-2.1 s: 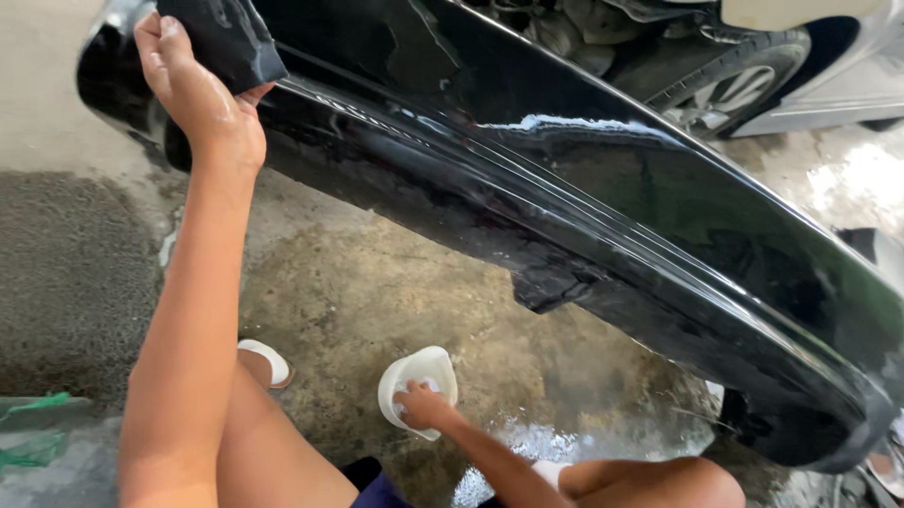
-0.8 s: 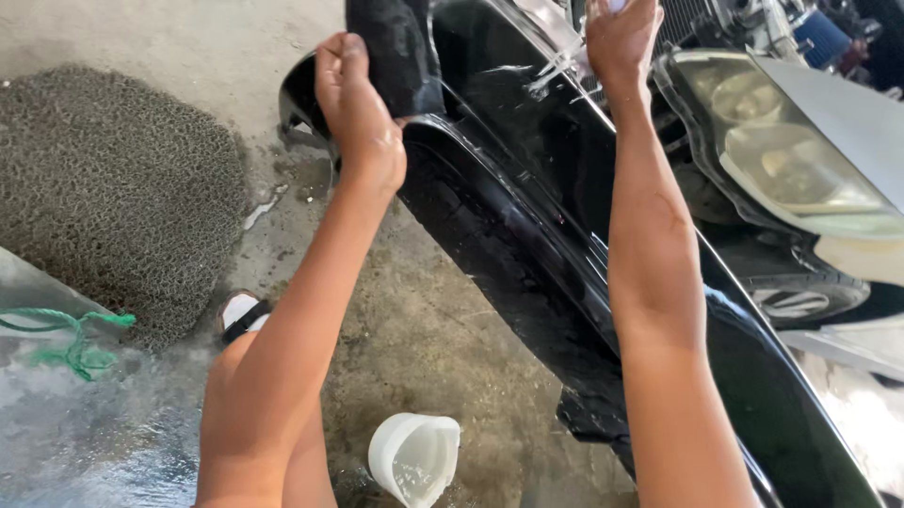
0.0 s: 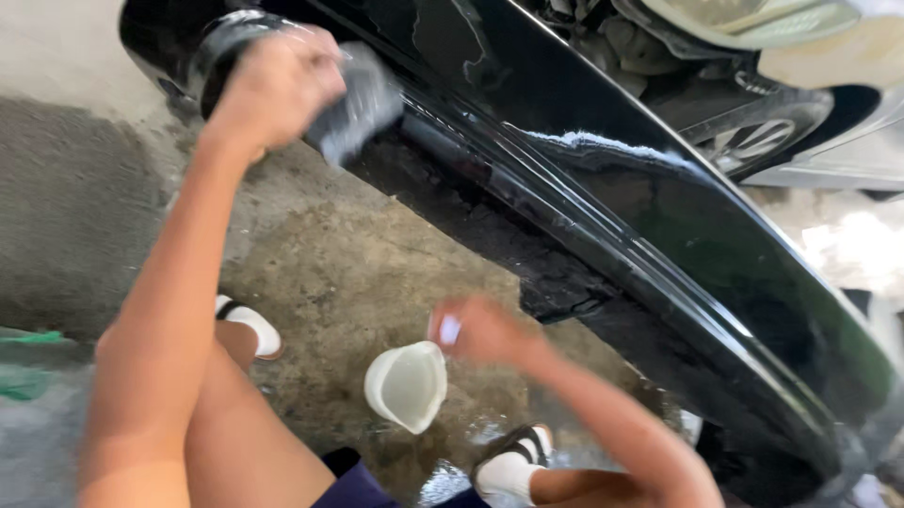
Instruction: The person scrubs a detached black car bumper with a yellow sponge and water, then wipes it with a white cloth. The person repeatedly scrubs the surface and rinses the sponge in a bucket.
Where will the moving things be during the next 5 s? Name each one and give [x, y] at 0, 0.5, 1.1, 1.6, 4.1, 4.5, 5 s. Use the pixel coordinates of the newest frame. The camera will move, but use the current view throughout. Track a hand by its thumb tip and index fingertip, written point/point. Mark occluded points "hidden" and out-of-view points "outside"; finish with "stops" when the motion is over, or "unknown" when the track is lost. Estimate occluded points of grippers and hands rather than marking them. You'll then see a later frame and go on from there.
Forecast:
black and yellow sandpaper sheet: [353, 102] [394, 298] [436, 303] [451, 332] hidden [711, 192] [612, 113]
white cloth: [449, 330] [454, 315] [458, 301] [460, 296] [424, 378] stops
left hand: [346, 73]/[336, 70] [407, 276]/[410, 280] [443, 272]/[451, 271] [470, 295]/[481, 296] [556, 173]/[558, 109] [674, 247]/[724, 193] [584, 157]/[610, 121]
right hand: [443, 347]/[439, 338] [365, 383]/[373, 358] [448, 260]/[448, 265] [450, 264]/[449, 279] [679, 311]/[691, 312] [681, 316]/[689, 317] [678, 318]/[683, 317]

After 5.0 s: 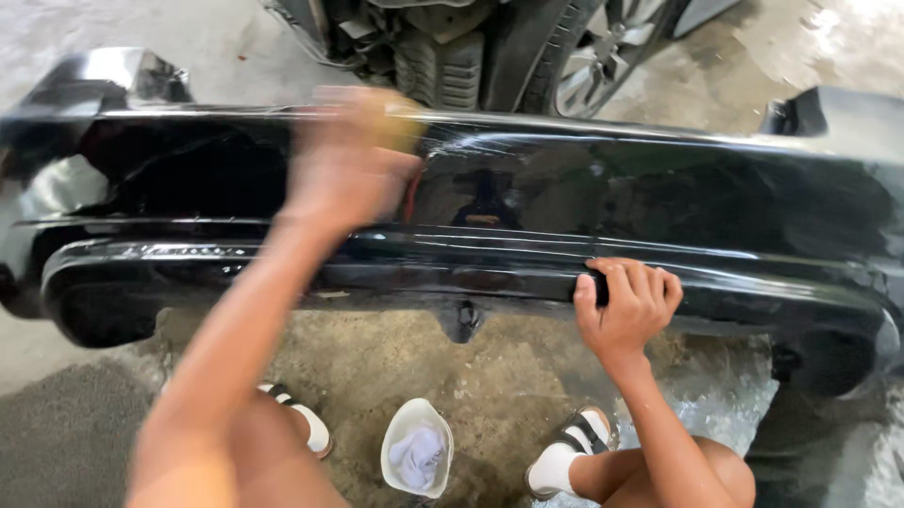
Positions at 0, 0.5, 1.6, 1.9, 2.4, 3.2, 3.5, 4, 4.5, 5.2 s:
black and yellow sandpaper sheet: [381, 121] [390, 135] [243, 158] [370, 195] [541, 237] [450, 254] [201, 254] [521, 265] [602, 251] [304, 229]
left hand: [396, 174]/[390, 127] [385, 170]/[381, 130] [264, 225]/[294, 196] [336, 252]/[389, 226] [501, 305]/[509, 261] [464, 284]/[458, 268] [244, 257]/[241, 247] [538, 304]/[525, 285] [652, 290]/[612, 264] [331, 253]/[328, 263]
right hand: [587, 273]/[595, 267] [588, 285]/[598, 266] [580, 290]/[593, 271] [577, 295]/[589, 278] [585, 287]/[596, 272] [590, 297]/[610, 272] [586, 295]/[601, 275] [672, 282]/[665, 266] [688, 279]/[679, 277] [689, 280]/[677, 273]

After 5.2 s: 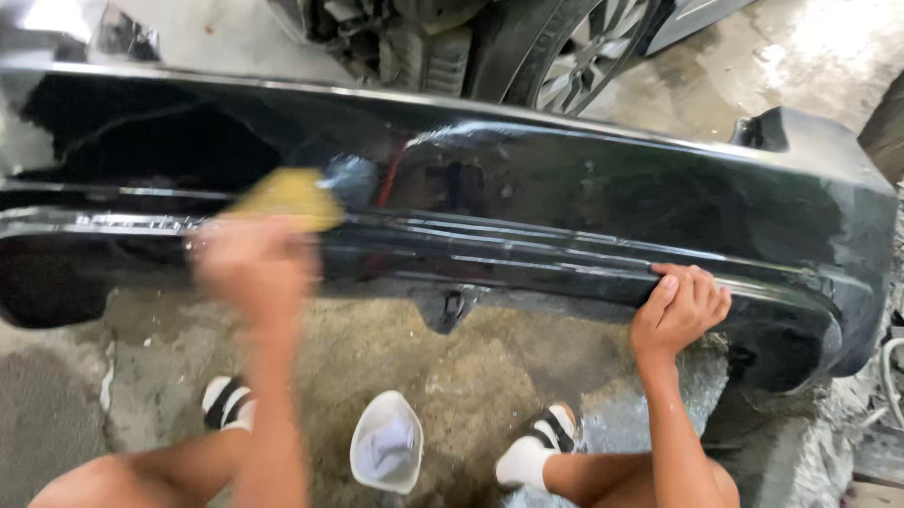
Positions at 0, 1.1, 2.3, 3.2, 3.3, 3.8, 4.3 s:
black and yellow sandpaper sheet: [285, 203] [146, 237] [101, 254] [30, 265] [46, 266] [47, 248] [93, 234]
left hand: [314, 230]/[309, 241] [181, 254]/[157, 242] outside/[48, 265] [52, 198]/[42, 246] [80, 213]/[66, 251] [144, 210]/[62, 242] [175, 248]/[101, 236]
right hand: [668, 277]/[656, 271] [687, 247]/[678, 243] [432, 252]/[455, 211] [402, 259]/[417, 213] [397, 263]/[413, 217] [400, 257]/[421, 216] [405, 255]/[423, 214]

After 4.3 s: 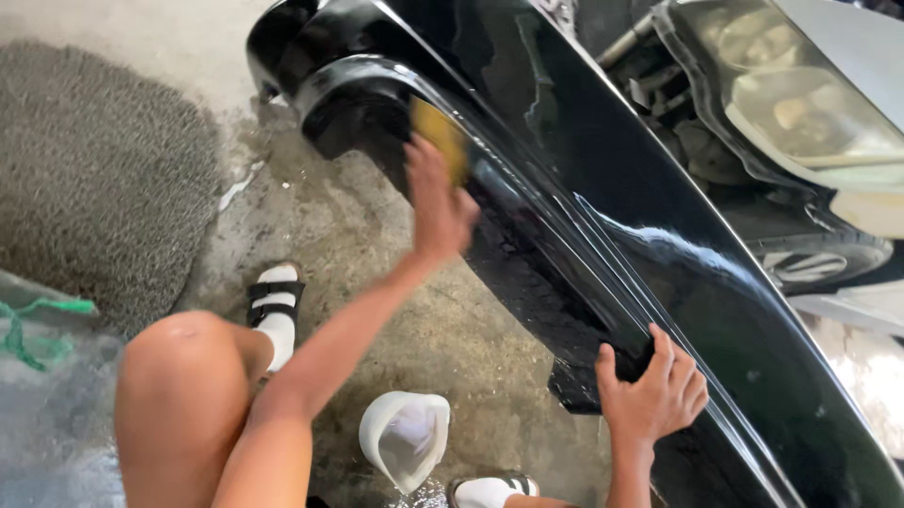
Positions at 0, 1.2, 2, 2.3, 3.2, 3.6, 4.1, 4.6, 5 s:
black and yellow sandpaper sheet: [439, 138] [438, 193] [363, 119] [474, 212] [494, 209] [495, 215] [403, 138] [403, 146] [422, 159]
left hand: [475, 195]/[438, 142] [498, 228]/[439, 189] [415, 152]/[373, 119] [493, 256]/[469, 209] [477, 188]/[455, 175] [485, 206]/[477, 203] [387, 118]/[381, 102] [388, 136]/[393, 107] [410, 151]/[410, 120]
right hand: [608, 343]/[654, 332] [592, 342]/[648, 323] [595, 347]/[648, 331] [596, 345]/[646, 336] [607, 347]/[660, 337] [602, 349]/[660, 340] [602, 354]/[658, 342] [606, 359]/[664, 349] [602, 350]/[661, 341]

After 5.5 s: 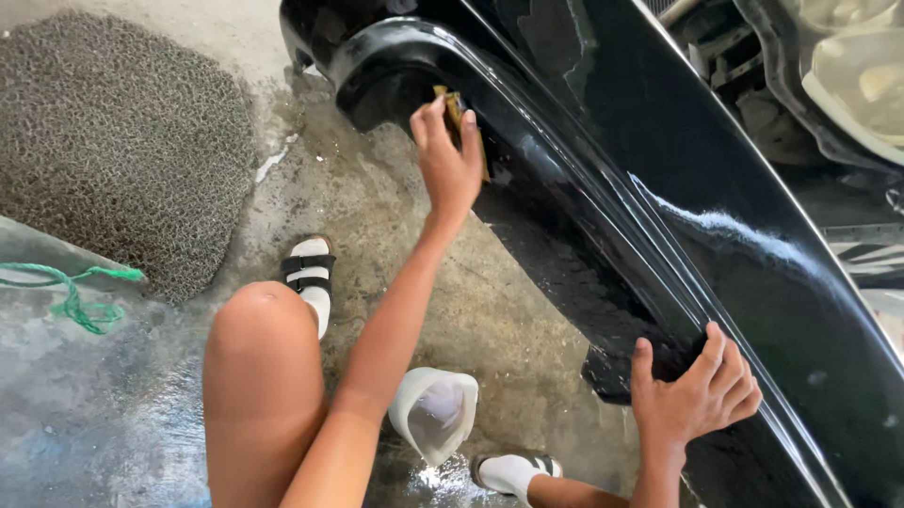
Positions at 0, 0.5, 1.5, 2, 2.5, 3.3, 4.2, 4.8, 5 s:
black and yellow sandpaper sheet: [458, 124] [441, 103] [471, 125] [434, 118] [465, 141] [459, 139] [414, 189] [451, 431] [447, 415]
left hand: [469, 113]/[442, 93] [442, 117]/[440, 96] [454, 132]/[457, 114] [438, 134]/[443, 111] [453, 140]/[465, 122] [453, 142]/[456, 122] [427, 144]/[423, 145] [459, 423]/[483, 420] [456, 414]/[465, 400]
right hand: [643, 342]/[710, 333] [644, 333]/[711, 328] [642, 335]/[711, 323] [636, 336]/[701, 325] [633, 337]/[699, 324] [631, 338]/[697, 324] [630, 338]/[693, 325] [495, 421]/[504, 388] [422, 458]/[426, 432]

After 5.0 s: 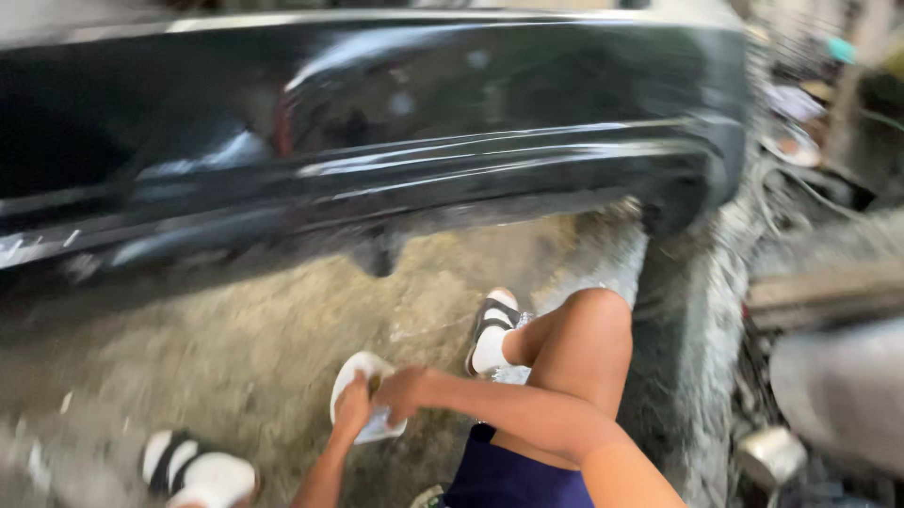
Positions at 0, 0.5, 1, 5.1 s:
black and yellow sandpaper sheet: [374, 387] [361, 387] [397, 270] [678, 131]
left hand: [380, 377]/[376, 360] [364, 365]/[354, 361] [415, 295]/[411, 270] [264, 198]/[266, 209]
right hand: [388, 432]/[378, 412] [344, 393]/[347, 377] [384, 306]/[409, 264] [678, 152]/[671, 141]

